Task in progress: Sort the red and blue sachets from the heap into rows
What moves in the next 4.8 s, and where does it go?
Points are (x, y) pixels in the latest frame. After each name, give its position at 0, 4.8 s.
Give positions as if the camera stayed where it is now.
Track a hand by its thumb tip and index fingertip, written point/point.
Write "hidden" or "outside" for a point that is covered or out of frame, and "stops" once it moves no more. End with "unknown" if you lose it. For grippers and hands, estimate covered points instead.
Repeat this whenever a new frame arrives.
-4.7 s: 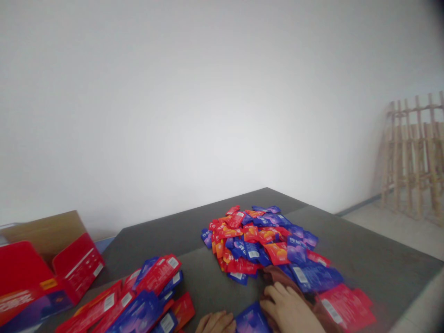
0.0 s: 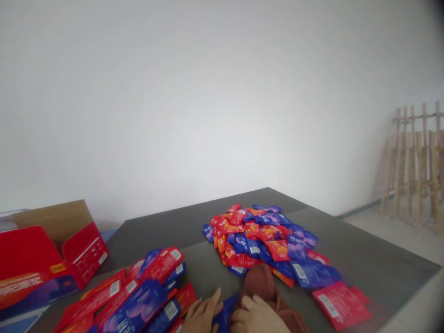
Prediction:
blue sachet: (226, 315) (185, 281)
right hand: outside (264, 317)/(246, 302)

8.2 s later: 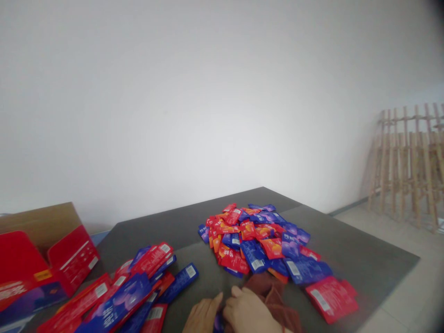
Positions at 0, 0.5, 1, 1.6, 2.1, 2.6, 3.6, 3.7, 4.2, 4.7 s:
brown cloth: (269, 296) (277, 292) (275, 294) (277, 295) (284, 289) (277, 291) (261, 295) (265, 293) (269, 295) (274, 289)
blue sachet: (221, 320) (228, 320) (226, 321) (226, 321) (234, 313) (227, 314) (223, 315) (224, 315) (220, 318) (227, 315)
left hand: (220, 322)/(223, 295) (223, 328)/(221, 290) outside/(220, 292) outside/(222, 295) outside/(217, 317) (220, 332)/(220, 314) outside/(223, 304) outside/(224, 304) outside/(222, 296) outside/(220, 295)
right hand: (226, 325)/(226, 324) (238, 320)/(236, 315) (237, 317)/(235, 315) (239, 319)/(232, 308) (272, 312)/(254, 299) (253, 317)/(238, 303) outside (235, 329)/(230, 332) (230, 323)/(227, 313) (248, 312)/(240, 307)

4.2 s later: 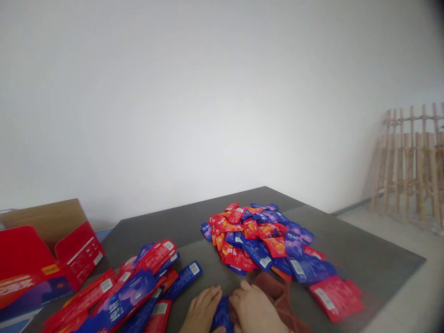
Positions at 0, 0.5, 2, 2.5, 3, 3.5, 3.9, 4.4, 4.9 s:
brown cloth: (275, 294) (279, 289) (269, 281) (284, 288) (277, 287) (270, 289) (261, 290) (282, 287) (261, 289)
blue sachet: (224, 315) (232, 313) hidden hidden (228, 303) (222, 313) (212, 316) (227, 306) (229, 305)
right hand: (235, 321)/(232, 311) (254, 311)/(245, 305) (260, 287)/(249, 278) (243, 302)/(239, 295) (242, 316)/(236, 306) (236, 316)/(230, 313) (225, 322)/(222, 318) (254, 308)/(242, 298) (251, 298)/(233, 281)

